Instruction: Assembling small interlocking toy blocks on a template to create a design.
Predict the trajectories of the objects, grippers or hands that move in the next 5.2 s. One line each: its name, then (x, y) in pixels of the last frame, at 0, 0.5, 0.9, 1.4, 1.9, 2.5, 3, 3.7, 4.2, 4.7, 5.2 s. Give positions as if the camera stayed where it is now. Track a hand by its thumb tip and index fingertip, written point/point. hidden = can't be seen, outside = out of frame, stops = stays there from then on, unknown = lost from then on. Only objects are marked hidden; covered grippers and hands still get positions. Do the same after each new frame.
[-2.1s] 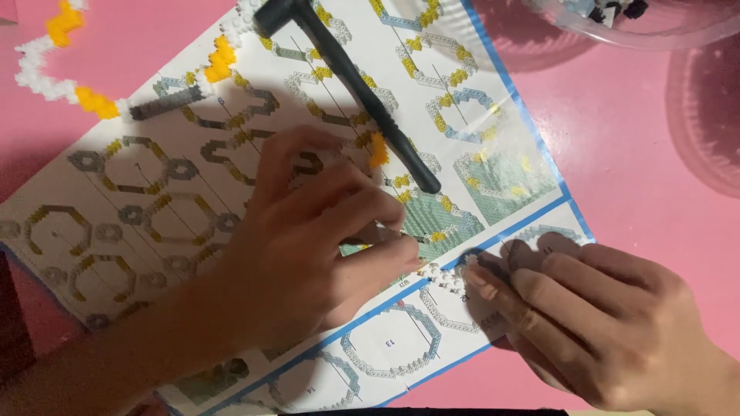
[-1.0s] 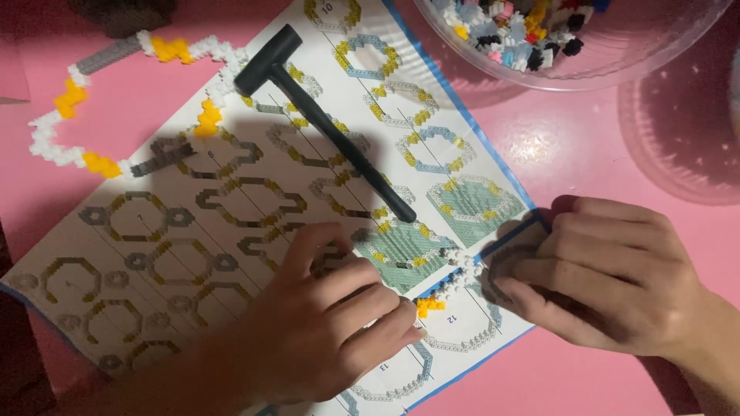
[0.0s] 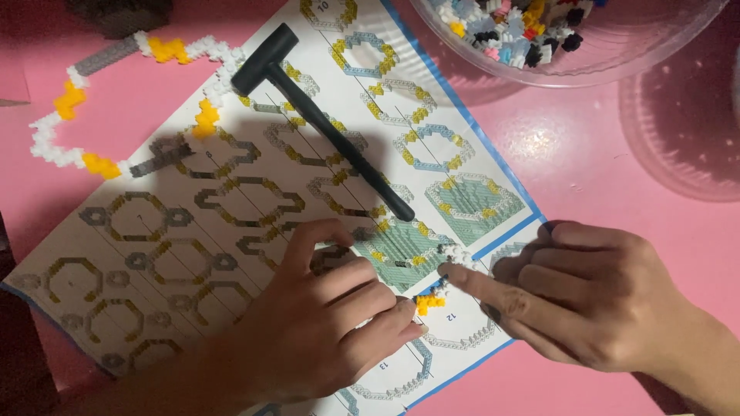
partly built white, yellow and gray block chain: (437, 298) (438, 299) (439, 299) (439, 288) (433, 276) stops
left hand: (429, 314)/(389, 314) (430, 314)/(394, 313) (432, 312)/(387, 315) (428, 313)/(412, 298) (425, 301)/(409, 288) (424, 301)/(410, 287) (423, 300)/(409, 288) (421, 292)/(399, 286) stops
right hand: (493, 302)/(453, 262) (465, 315)/(455, 307) (480, 319)/(476, 302) (483, 318)/(477, 296) (479, 302)/(450, 283) (474, 297)/(448, 266) (479, 297)/(454, 264) (479, 286)/(454, 263) (476, 286)/(452, 258) (489, 292)/(464, 253) (507, 290)/(476, 243)

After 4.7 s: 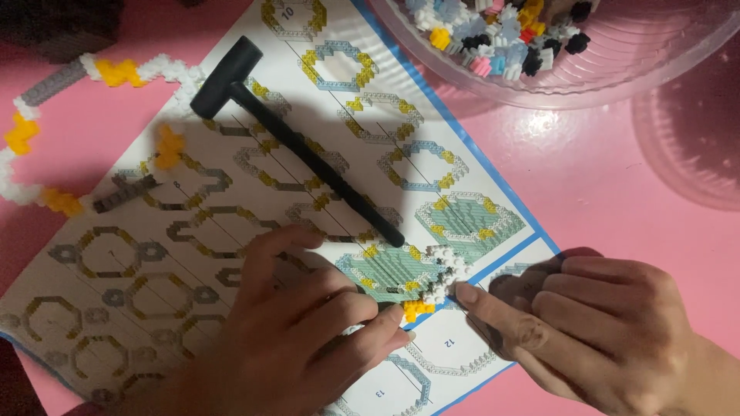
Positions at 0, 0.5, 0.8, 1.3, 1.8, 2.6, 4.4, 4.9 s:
partly built white, yellow and gray block chain: (425, 304) (426, 303) (426, 304) (425, 303) (425, 304) (424, 304) (447, 319) (447, 319)
left hand: (414, 321)/(391, 321) (412, 320)/(392, 321) (414, 322)/(391, 321) (411, 321)/(393, 319) (414, 322)/(391, 321) (414, 321)/(392, 319) (442, 360)/(412, 361) (445, 357)/(414, 347)
right hand: (489, 323)/(460, 281) (509, 322)/(473, 269) (505, 328)/(477, 270) (494, 315)/(455, 270) (488, 312)/(453, 265) (488, 309)/(457, 263) unknown

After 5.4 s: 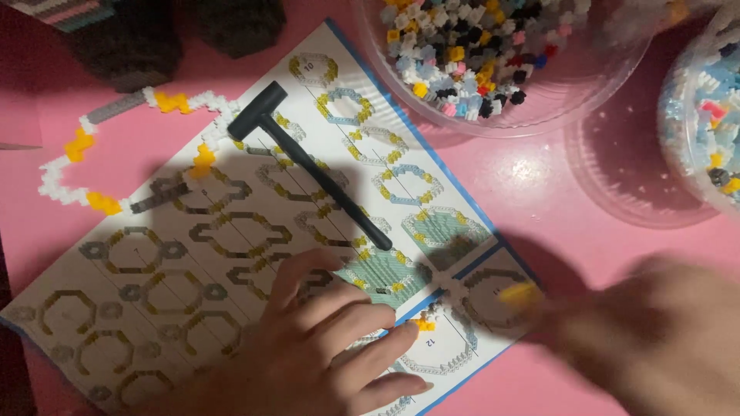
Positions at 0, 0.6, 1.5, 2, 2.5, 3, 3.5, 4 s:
partly built white, yellow and gray block chain: (430, 319) (430, 319) (417, 337) (414, 340) (411, 348) stops
small yellow block: (520, 296) (417, 357) (399, 322) (391, 304) (394, 303) (405, 308) stops
left hand: (437, 373)/(403, 336) (378, 368)/(415, 335) (398, 297)/(395, 289) (393, 297)/(373, 301) (379, 290)/(372, 302) (391, 297)/(396, 293) stops
right hand: (559, 348)/(511, 299) (455, 357)/(440, 344) (427, 330)/(432, 285) (415, 370)/(423, 284) (418, 349)/(418, 296) (410, 351)/(416, 298) stops

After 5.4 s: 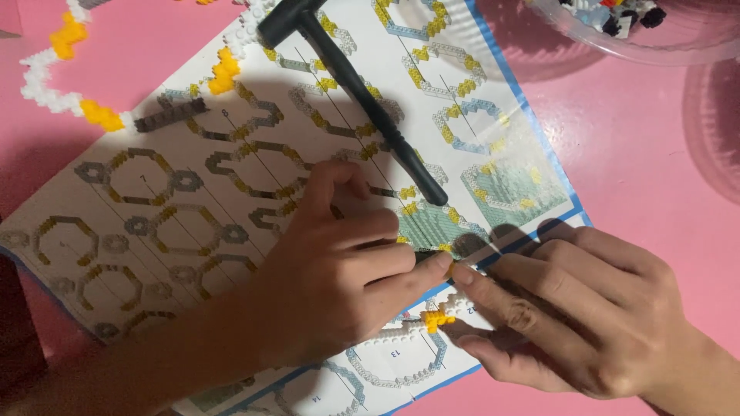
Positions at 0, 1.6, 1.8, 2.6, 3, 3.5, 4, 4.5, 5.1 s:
partly built white, yellow and gray block chain: (444, 314) (493, 309) (493, 309) (493, 309) (493, 309) (493, 309) (489, 310) (496, 316) (498, 317)
small yellow block: hidden hidden hidden outside (527, 347) (502, 342) (465, 258) stops
left hand: (445, 259)/(445, 255) (455, 319)/(438, 310) (461, 321)/(448, 307) (487, 332)/(464, 319) (484, 357)/(471, 311) (477, 327)/(497, 319) (467, 247)/(456, 244) (469, 243)/(455, 242) (469, 253)/(461, 248)
right hand: (452, 333)/(460, 269) outside outside outside (558, 361)/(548, 346) (517, 350)/(514, 338) (494, 297)/(522, 259) (498, 285)/(510, 261) (504, 291)/(517, 265)

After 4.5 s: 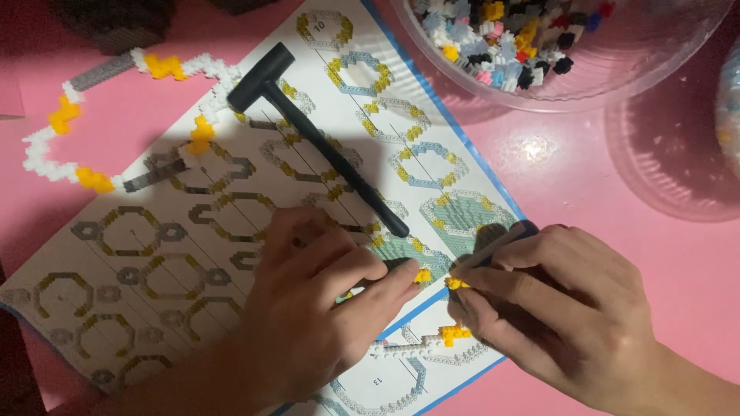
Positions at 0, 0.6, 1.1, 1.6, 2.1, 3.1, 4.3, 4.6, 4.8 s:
partly built white, yellow and gray block chain: (460, 332) (461, 333) (448, 342) (442, 339) stops
small yellow block: (456, 283) (458, 284) (442, 299) (437, 295) (436, 297) (435, 294) (439, 289) (439, 288) hidden
left hand: (426, 265)/(412, 266) (427, 275)/(418, 271) (417, 278)/(418, 272) (409, 281)/(424, 274) (406, 282)/(422, 275) stops
right hand: (457, 302)/(467, 279) (462, 308)/(472, 283) (450, 314)/(463, 294) (446, 311)/(455, 289) (443, 314)/(455, 290) (441, 310)/(454, 288) (450, 328)/(437, 297) (443, 321)/(434, 294) (437, 321)/(434, 291)

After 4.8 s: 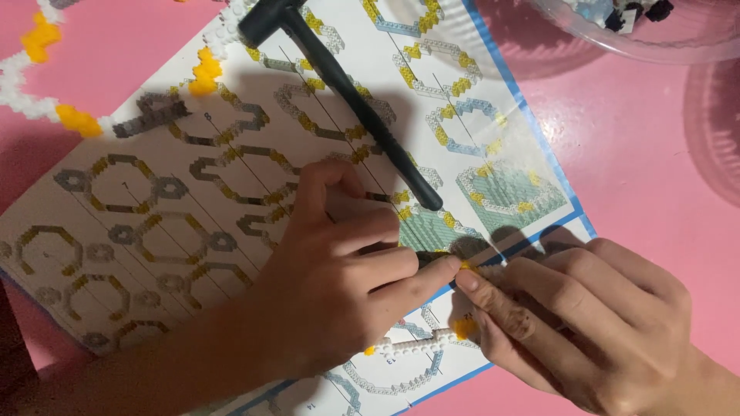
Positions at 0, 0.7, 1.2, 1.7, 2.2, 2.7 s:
partly built white, yellow and gray block chain: (466, 327) (470, 331) (477, 346) (488, 350) stops
small yellow block: (466, 265) (471, 269) (473, 278) (475, 287) stops
left hand: (440, 261)/(452, 254) (460, 283)/(453, 257) (465, 291)/(452, 266) (468, 306)/(449, 290) (463, 304)/(446, 294) (473, 316)/(452, 291)
right hand: (468, 308)/(469, 276) (469, 356)/(471, 282) (501, 398)/(500, 288) outside outside (627, 258)/(609, 232)

